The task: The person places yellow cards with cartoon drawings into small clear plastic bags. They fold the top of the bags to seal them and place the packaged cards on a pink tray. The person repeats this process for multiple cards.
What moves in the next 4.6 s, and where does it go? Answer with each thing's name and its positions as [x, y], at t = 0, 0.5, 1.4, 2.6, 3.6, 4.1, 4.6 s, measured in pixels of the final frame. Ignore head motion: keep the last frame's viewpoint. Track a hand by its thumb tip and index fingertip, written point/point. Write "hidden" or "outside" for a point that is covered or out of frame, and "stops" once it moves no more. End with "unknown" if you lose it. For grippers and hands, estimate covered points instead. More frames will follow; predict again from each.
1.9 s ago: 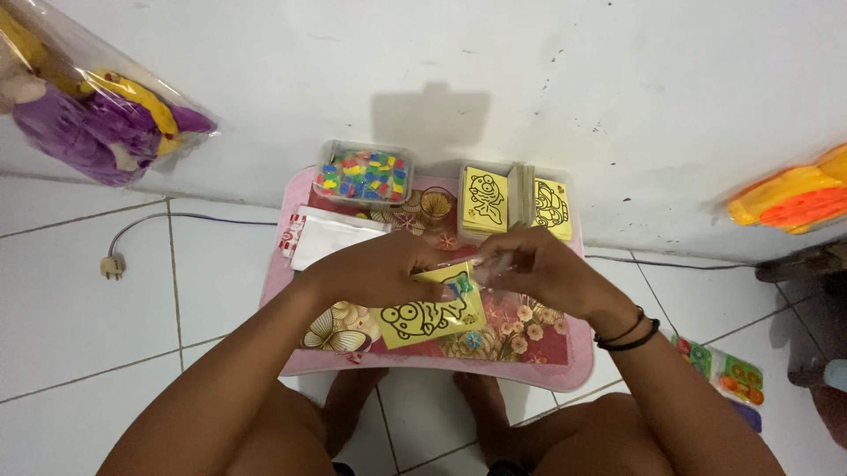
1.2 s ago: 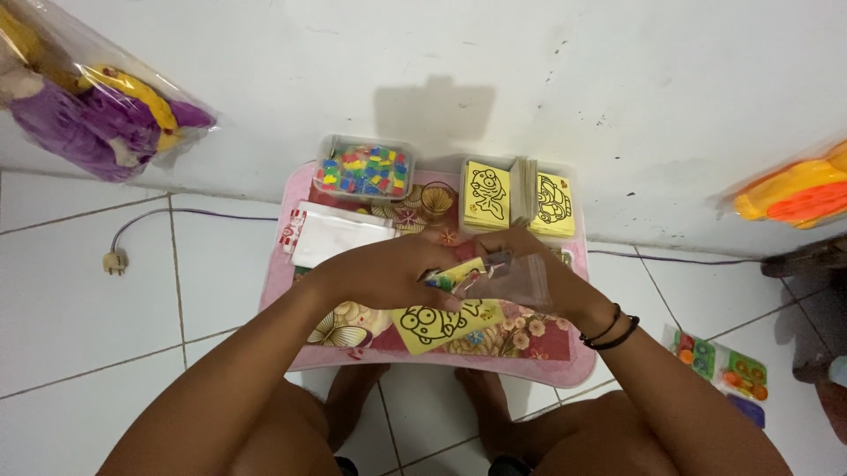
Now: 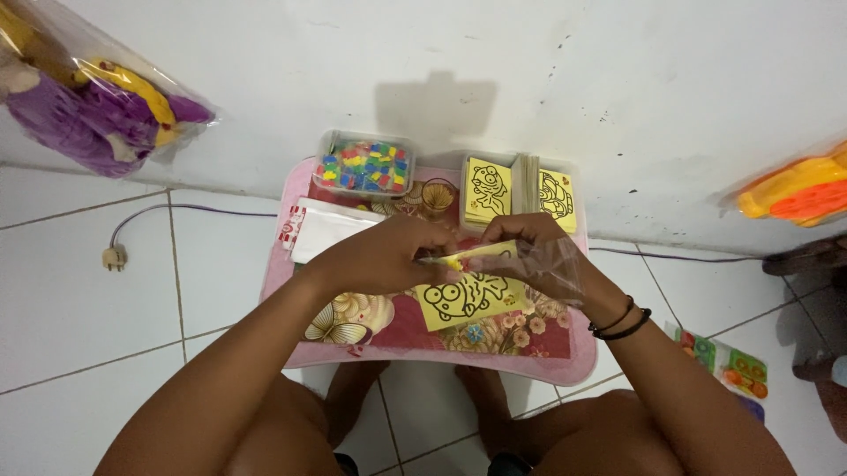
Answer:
clear bag containing yellow fish card: [476, 284] [475, 284] [472, 276] [391, 198] [408, 209] [412, 209] [427, 219]
strip of colored packets: [447, 262] [446, 258] [441, 249] [342, 192] [365, 199] [368, 199] [381, 206]
left hand: [455, 276]/[451, 275] [460, 272]/[450, 274] [446, 257]/[466, 236] [347, 193]/[360, 192] [369, 202]/[381, 199] [371, 205]/[381, 205] [385, 209]/[397, 205]
right hand: [477, 267]/[476, 254] [471, 261]/[472, 256] [476, 243]/[474, 243] [445, 215]/[449, 203] [478, 197]/[481, 184] [464, 184]/[479, 177] [579, 151]/[577, 153]

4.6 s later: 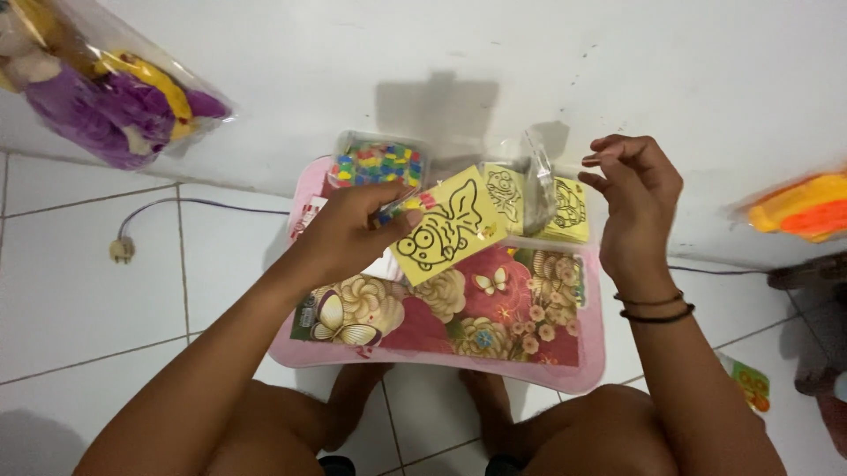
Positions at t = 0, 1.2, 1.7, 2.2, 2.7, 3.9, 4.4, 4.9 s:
clear bag containing yellow fish card: [450, 223] [496, 270] [494, 270] [492, 263] [492, 257] [520, 240] [522, 257] [510, 254]
strip of colored packets: [405, 209] [456, 242] [453, 240] [452, 234] [452, 231] [471, 241] [471, 260] [472, 279]
left hand: [410, 212]/[420, 208] [459, 250]/[474, 239] [452, 243]/[465, 239] [449, 236]/[455, 240] [447, 235]/[457, 235] [473, 258]/[478, 246] [475, 246]/[487, 219] [461, 222]/[461, 215]
right hand: [606, 161]/[604, 162] [552, 271]/[548, 254] [545, 276]/[532, 269] [635, 205]/[525, 261] [651, 204]/[535, 253] [595, 226]/[627, 158] [568, 247]/[590, 177] [542, 260]/[564, 182]

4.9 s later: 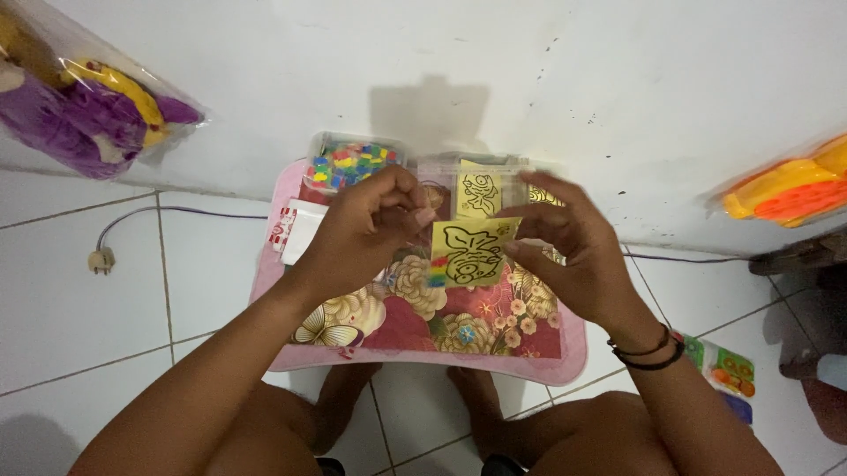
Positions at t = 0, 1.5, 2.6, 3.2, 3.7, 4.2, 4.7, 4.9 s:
clear bag containing yellow fish card: [474, 246] [473, 256] [471, 246] [465, 236] [491, 236] [556, 232] [648, 254] [615, 285]
strip of colored packets: [438, 272] [442, 281] [443, 272] [437, 260] [466, 265] [532, 261] [619, 266] [596, 291]
left hand: [424, 216]/[423, 209] [422, 228]/[433, 214] [431, 243]/[435, 196] [420, 230]/[424, 187] [444, 234]/[449, 194] [518, 248]/[518, 195] [581, 266]/[573, 230] [586, 271]/[573, 241]
right hand: [507, 251]/[524, 173] [510, 233]/[517, 186] [510, 232]/[518, 183] [507, 238]/[502, 226] [533, 235]/[530, 230] [593, 220]/[601, 220] [676, 258]/[689, 263] [637, 288]/[653, 287]

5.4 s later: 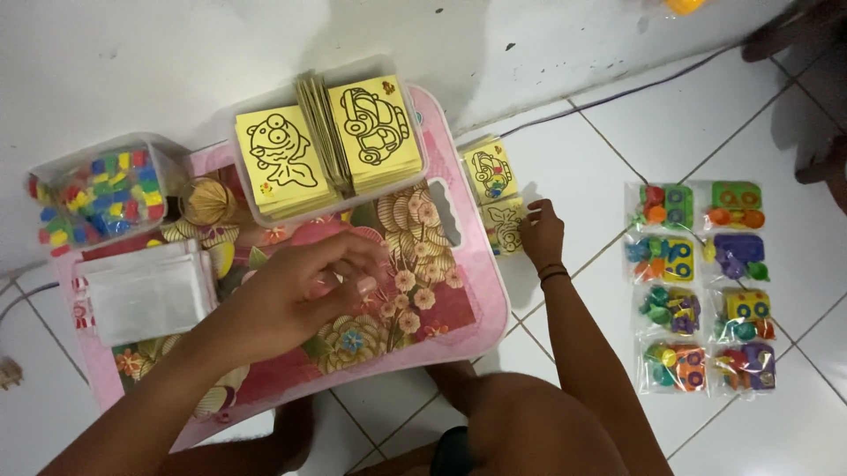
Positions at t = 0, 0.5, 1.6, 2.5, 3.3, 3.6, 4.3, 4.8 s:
small clear plastic bag: hidden hidden hidden hidden hidden hidden [66, 336] [111, 318]
left hand: [368, 285]/[388, 264] [364, 283]/[388, 282] [246, 339]/[273, 322] [187, 393]/[215, 339] [155, 386]/[194, 329] [122, 384]/[150, 347] [117, 398]/[152, 361] [130, 390]/[165, 353]
right hand: [527, 220]/[530, 209] [509, 222]/[530, 195] [519, 197]/[529, 171] [323, 187]/[306, 155] [281, 201]/[284, 185] [213, 309]/[232, 310] [233, 283]/[239, 281] [260, 261]/[261, 260]

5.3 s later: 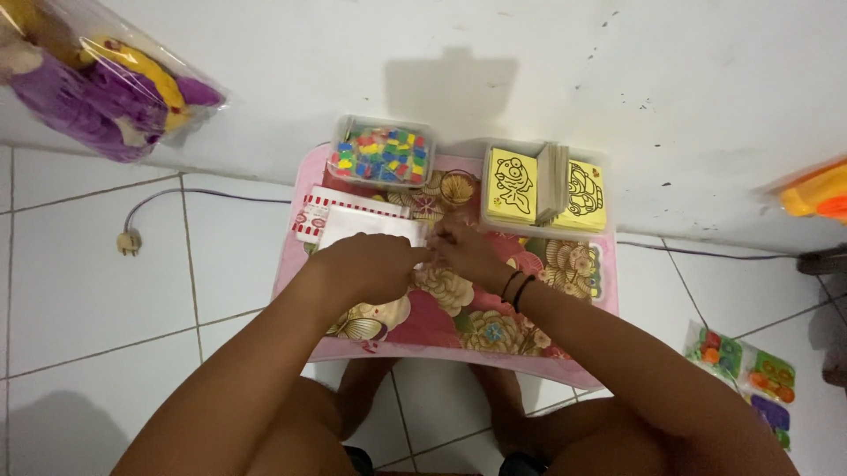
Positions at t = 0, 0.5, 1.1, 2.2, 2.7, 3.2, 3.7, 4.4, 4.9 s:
small clear plastic bag: [394, 235] [407, 225] [429, 215] [532, 273] [558, 266] [603, 240] [599, 254] [566, 262] [523, 207]
left hand: [402, 277]/[421, 264] [395, 275]/[416, 264] [400, 277]/[418, 267] [498, 256]/[489, 245] [513, 275]/[509, 251] [498, 255]/[490, 244] [490, 267]/[503, 230] [500, 252]/[508, 217] [475, 216]/[475, 212]
right hand: [433, 240]/[430, 242] [421, 213]/[414, 217] [447, 204]/[441, 204] [515, 245]/[511, 222] [525, 247]/[538, 236] [601, 189]/[591, 204] [612, 186]/[519, 225] [538, 240]/[514, 245] [543, 199]/[537, 187]

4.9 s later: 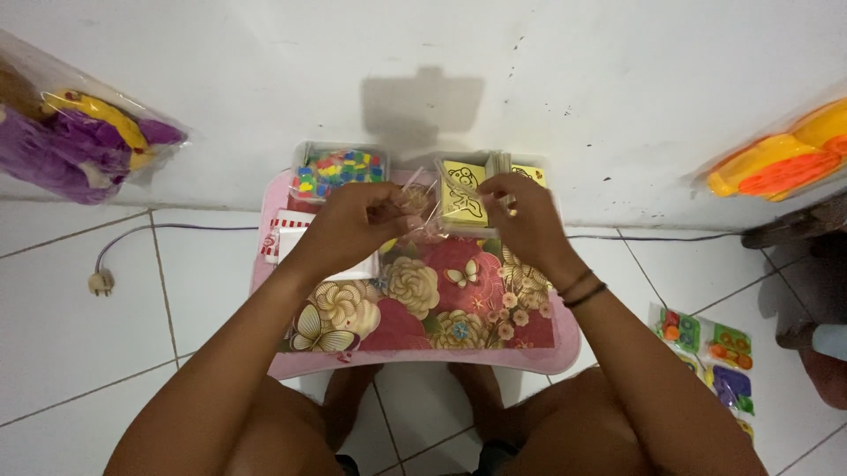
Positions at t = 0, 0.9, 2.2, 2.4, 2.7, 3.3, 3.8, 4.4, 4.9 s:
small clear plastic bag: [439, 208] [418, 215] [437, 228] [435, 229] [433, 226] [448, 219] [446, 224] [437, 227] [425, 234]
yellow fish drawing card: [463, 190] [463, 190] [501, 168] [498, 168] [487, 184] [470, 200] [451, 221] [434, 236] [421, 245]
left hand: [413, 221]/[415, 217] [399, 237]/[396, 235] [415, 234]/[417, 236] [420, 231]/[424, 232] [416, 232]/[417, 234] [430, 242]/[433, 242] [427, 240]/[431, 246] [429, 219]/[433, 233] [429, 216]/[437, 230]
right hand: [483, 200]/[477, 190] [468, 212]/[471, 223] [543, 176]/[553, 162] [539, 178]/[553, 163] [528, 187]/[540, 150] [514, 197]/[518, 161] [489, 212]/[491, 180] [481, 204]/[465, 198] [459, 229]/[450, 206]

